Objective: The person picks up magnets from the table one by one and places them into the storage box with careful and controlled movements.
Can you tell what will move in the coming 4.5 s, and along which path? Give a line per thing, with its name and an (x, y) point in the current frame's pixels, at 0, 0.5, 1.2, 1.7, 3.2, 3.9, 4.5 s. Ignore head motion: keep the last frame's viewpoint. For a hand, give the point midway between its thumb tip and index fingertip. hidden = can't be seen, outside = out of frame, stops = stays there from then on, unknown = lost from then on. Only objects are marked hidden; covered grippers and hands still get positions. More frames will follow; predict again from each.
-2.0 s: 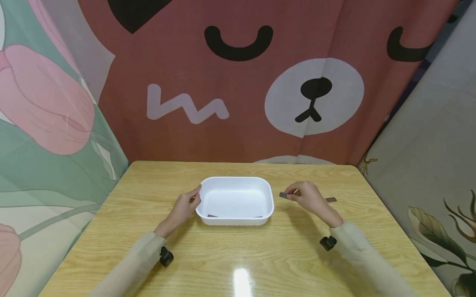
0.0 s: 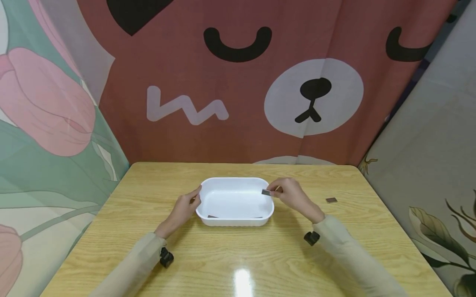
small rectangular metallic magnet: (266, 192) (266, 191) (262, 192) (260, 191) (255, 191) stops
right hand: (270, 193) (269, 191) (266, 192) (264, 192) (259, 192) stops

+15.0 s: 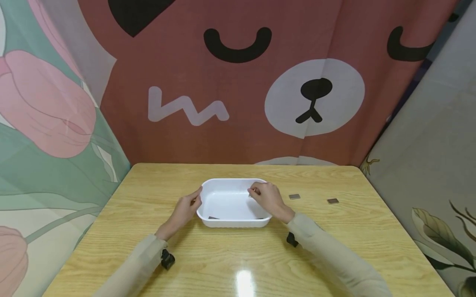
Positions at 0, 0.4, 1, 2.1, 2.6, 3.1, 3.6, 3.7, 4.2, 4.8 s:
right hand: (251, 192) (253, 190) (256, 189) (261, 187) (263, 186) (266, 185) (270, 186) (271, 186) (274, 186) (278, 187)

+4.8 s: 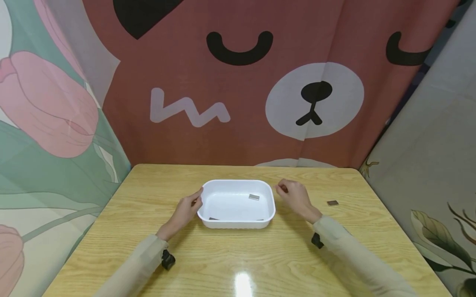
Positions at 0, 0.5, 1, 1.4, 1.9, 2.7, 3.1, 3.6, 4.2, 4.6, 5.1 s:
right hand: (279, 188) (283, 190) (288, 191) (290, 192) (292, 193) (293, 197) (293, 199) (295, 200) (297, 202) stops

